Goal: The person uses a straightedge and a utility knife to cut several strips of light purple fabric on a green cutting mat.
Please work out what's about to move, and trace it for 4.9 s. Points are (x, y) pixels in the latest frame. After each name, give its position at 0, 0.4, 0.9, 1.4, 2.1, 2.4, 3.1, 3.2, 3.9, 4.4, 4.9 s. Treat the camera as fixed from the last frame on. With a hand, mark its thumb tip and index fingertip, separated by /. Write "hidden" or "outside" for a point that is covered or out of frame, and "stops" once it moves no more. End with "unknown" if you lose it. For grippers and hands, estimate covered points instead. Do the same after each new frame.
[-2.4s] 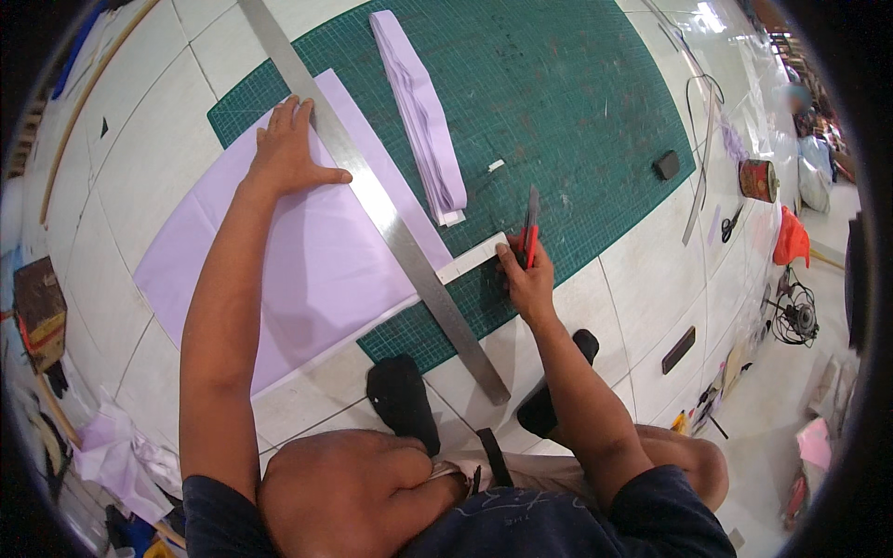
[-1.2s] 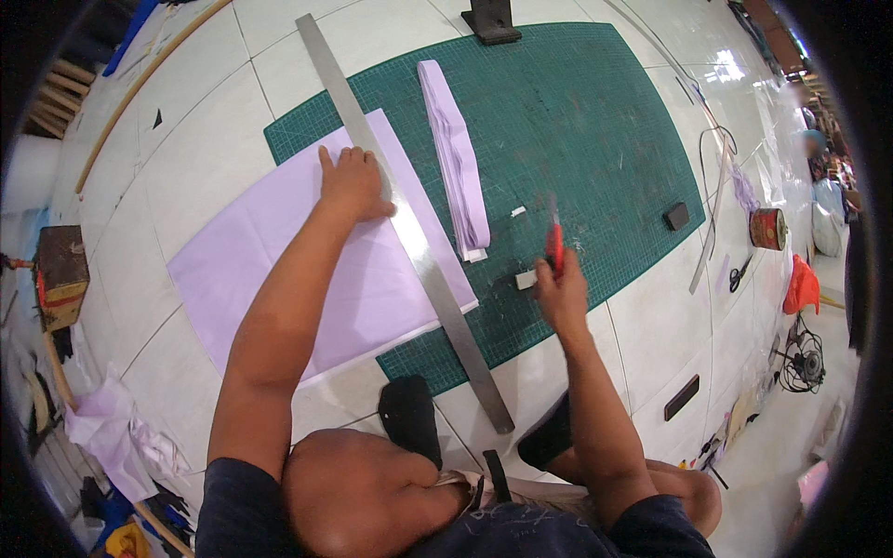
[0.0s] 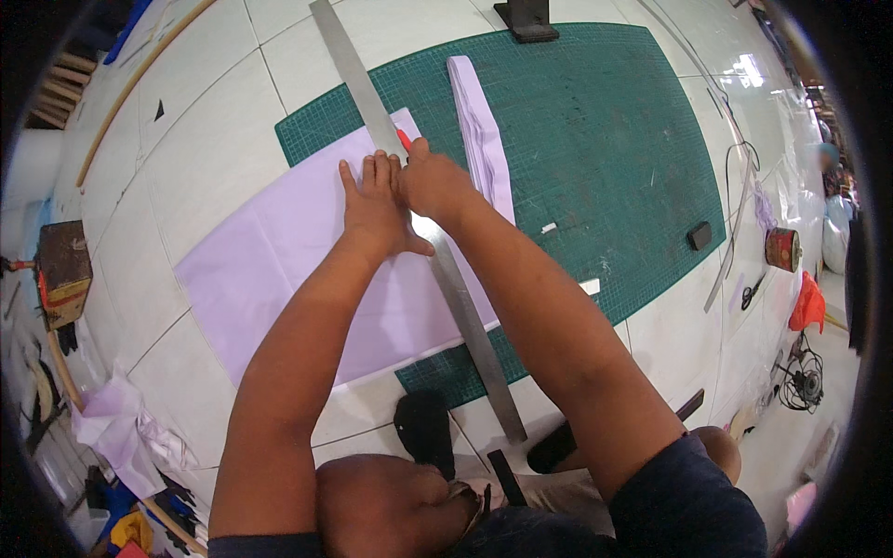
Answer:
red utility knife: (406, 142) (453, 246) (508, 367) (456, 220) (399, 128) (399, 132) (497, 353) (511, 370) (408, 141) (400, 137) (460, 260)
right hand: (401, 170)/(423, 165) (457, 276)/(471, 270) (503, 386)/(520, 381) (458, 260)/(474, 244) (394, 155)/(414, 152) (394, 157)/(413, 152) (503, 384)/(514, 372) (514, 395)/(523, 382) (406, 169)/(425, 168) (394, 158)/(415, 158) (469, 292)/(480, 279)

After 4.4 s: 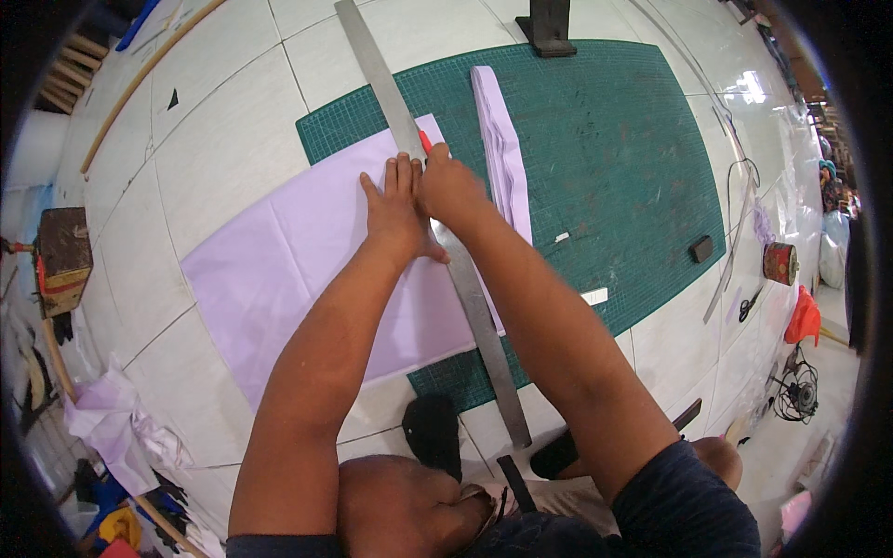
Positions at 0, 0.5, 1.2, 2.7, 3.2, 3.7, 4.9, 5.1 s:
red utility knife: (426, 144) (479, 267) (549, 362) (493, 325) (504, 365) (498, 334) (514, 361) (502, 361)
light purple fabric strip: (469, 227) (469, 227) (469, 227) (482, 224) (479, 215) (501, 215) (483, 177) (482, 179)
left hand: (440, 262)/(419, 164) (439, 257)/(414, 159) (435, 156)/(411, 135) (459, 106)/(451, 98) (453, 97)/(442, 89) (491, 91)/(479, 82) (469, 62)/(457, 51) (430, 83)/(416, 66)
right hand: (420, 163)/(439, 165) (487, 298)/(496, 286) (541, 393)/(554, 384) (495, 360)/(509, 351) (509, 392)/(520, 385) (498, 366)/(510, 355) (503, 386)/(520, 375) (490, 386)/(511, 373)

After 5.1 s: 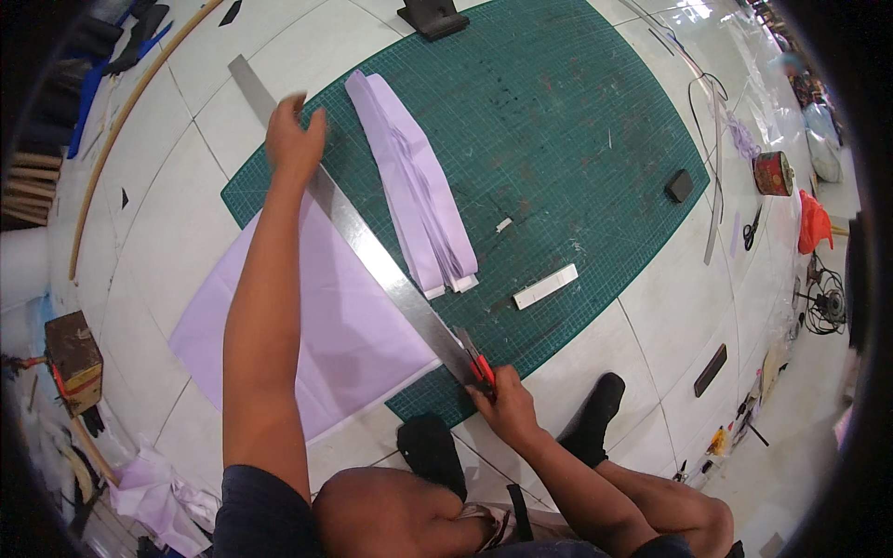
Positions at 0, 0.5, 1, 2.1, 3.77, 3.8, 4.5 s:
long steel straightedge: (373, 255) (375, 249) (372, 272) (371, 270) (347, 234) (347, 234) (381, 270)
red utility knife: (481, 367) (468, 378) (463, 392) (588, 274) (391, 111) (391, 110) (543, 273)
small white measuring strip: (544, 286) (544, 286) (544, 286) (542, 292) (340, 154) (340, 154) (470, 317)
left hand: (325, 112)/(309, 100) (316, 209)/(303, 188) (310, 208)/(297, 191) (341, 257)/(297, 189) (350, 263)/(304, 191) (350, 264)/(304, 191) (343, 259)/(300, 185)
right hand: (474, 395)/(493, 378) (469, 397)/(482, 375) (466, 409)/(477, 390) (562, 280)/(572, 277) (366, 133)/(378, 127) (365, 133)/(377, 127) (507, 287)/(512, 277)

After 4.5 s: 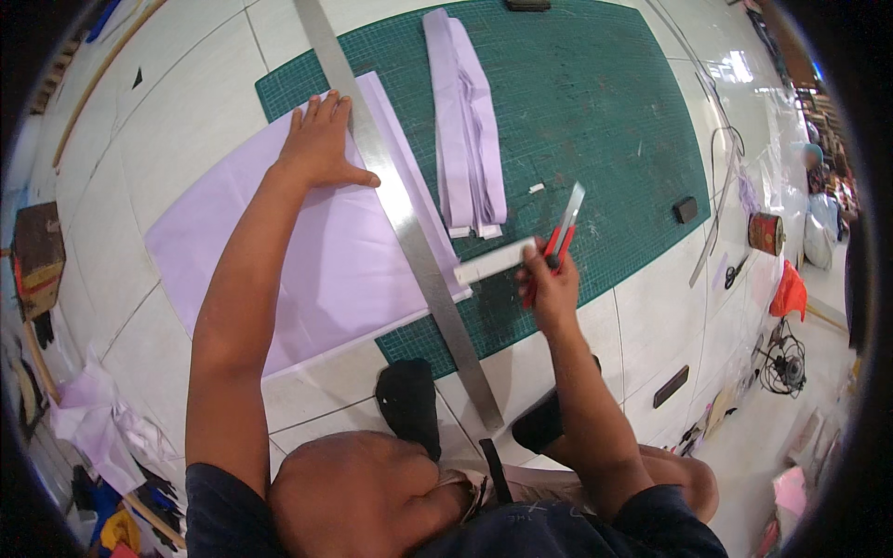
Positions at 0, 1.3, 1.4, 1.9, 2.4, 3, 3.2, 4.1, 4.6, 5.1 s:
red utility knife: (560, 241) (535, 261) (532, 260) (577, 284) (458, 348) (493, 292) (471, 236) (371, 105) (379, 130) (459, 314)
small white measuring strip: (495, 261) (485, 279) (482, 279) (523, 288) stops
left hand: (363, 182)/(339, 98) (364, 188)/(336, 98) (364, 188)/(335, 98) (368, 186)/(342, 96) (365, 186)/(338, 98) (368, 189)/(353, 130) (381, 210)/(353, 131) unknown
right hand: (524, 245)/(527, 240) (507, 266)/(512, 257) (507, 267)/(510, 258) (545, 282)/(557, 274) (448, 361)/(466, 340) (482, 316)/(495, 292) (467, 270)/(477, 234) (367, 134)/(386, 128) (388, 162)/(399, 155) (468, 346)/(478, 336)

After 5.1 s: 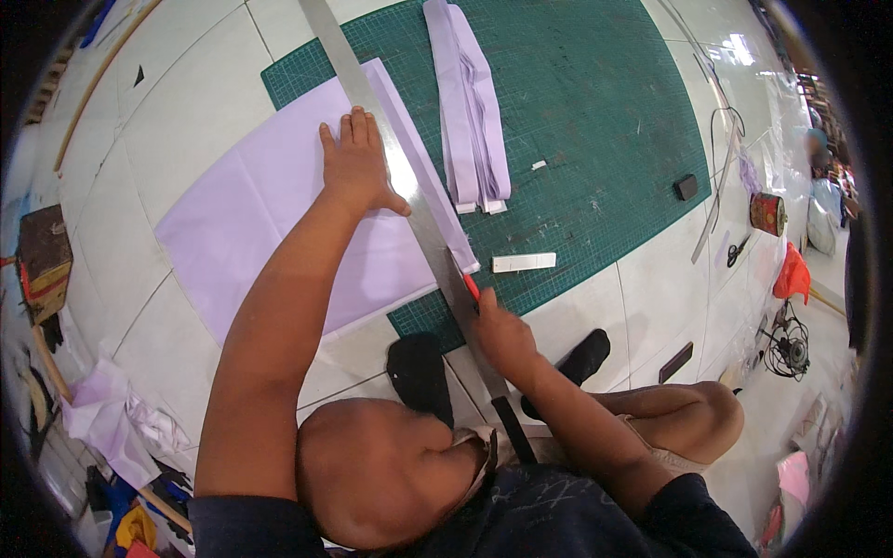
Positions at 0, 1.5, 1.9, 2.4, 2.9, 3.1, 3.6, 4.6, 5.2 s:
red utility knife: (472, 287) (413, 148) (480, 306) (496, 250) (386, 87) (379, 85) (407, 134) (379, 85) (457, 236)
left hand: (400, 212)/(366, 115) (399, 203)/(371, 111) (400, 211)/(368, 115) (395, 189)/(368, 111) (386, 171)/(358, 83) unknown
right hand: (481, 318)/(491, 308) (422, 188)/(432, 173) (490, 335)/(499, 325) (500, 286)/(512, 274) (386, 139)/(403, 110) (380, 138)/(397, 106) (416, 168)/(425, 153) (375, 136)/(397, 105) (466, 271)/(474, 259)

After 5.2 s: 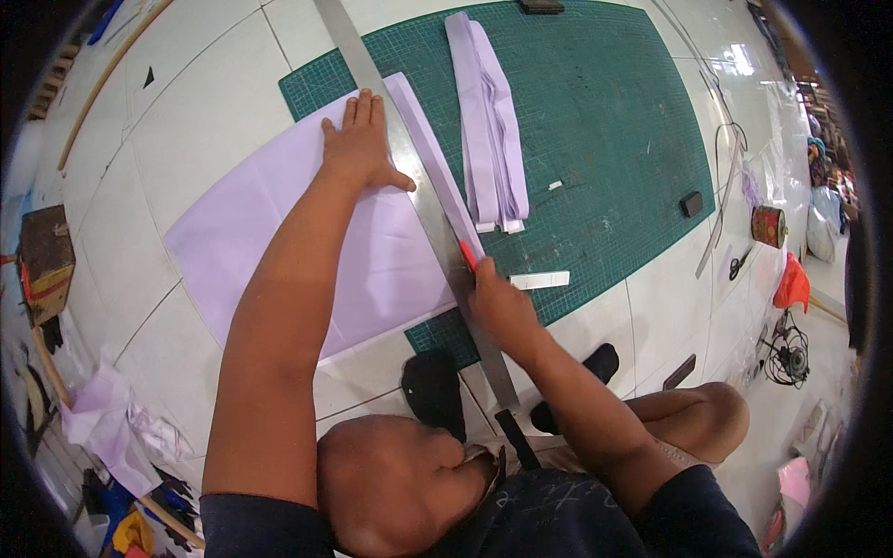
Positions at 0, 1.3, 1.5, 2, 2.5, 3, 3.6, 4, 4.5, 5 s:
red utility knife: (469, 255) (477, 209) (412, 127) (397, 108) (432, 188) (504, 350) (525, 336) (511, 306) (416, 159) (424, 177)
light purple fabric strip: (438, 170) (438, 170) (438, 170) (438, 170) (438, 170) (438, 170) (444, 188) (451, 191) (443, 160) (442, 161)
left hand: (400, 188)/(371, 96) (384, 143)/(361, 91) (392, 172)/(368, 99) (391, 174)/(367, 101) (393, 171)/(364, 96) (386, 167)/(362, 94) (395, 82)/(383, 74) (410, 87)/(395, 80) (414, 84)/(406, 78) (416, 73)/(405, 70)
right hand: (477, 289)/(485, 277) (477, 244)/(491, 231) (420, 169)/(434, 154) (399, 153)/(415, 131) (445, 220)/(453, 212) (513, 372)/(522, 364) (521, 361)/(529, 356) (507, 333)/(517, 321) (427, 197)/(433, 188) (435, 213)/(439, 207)

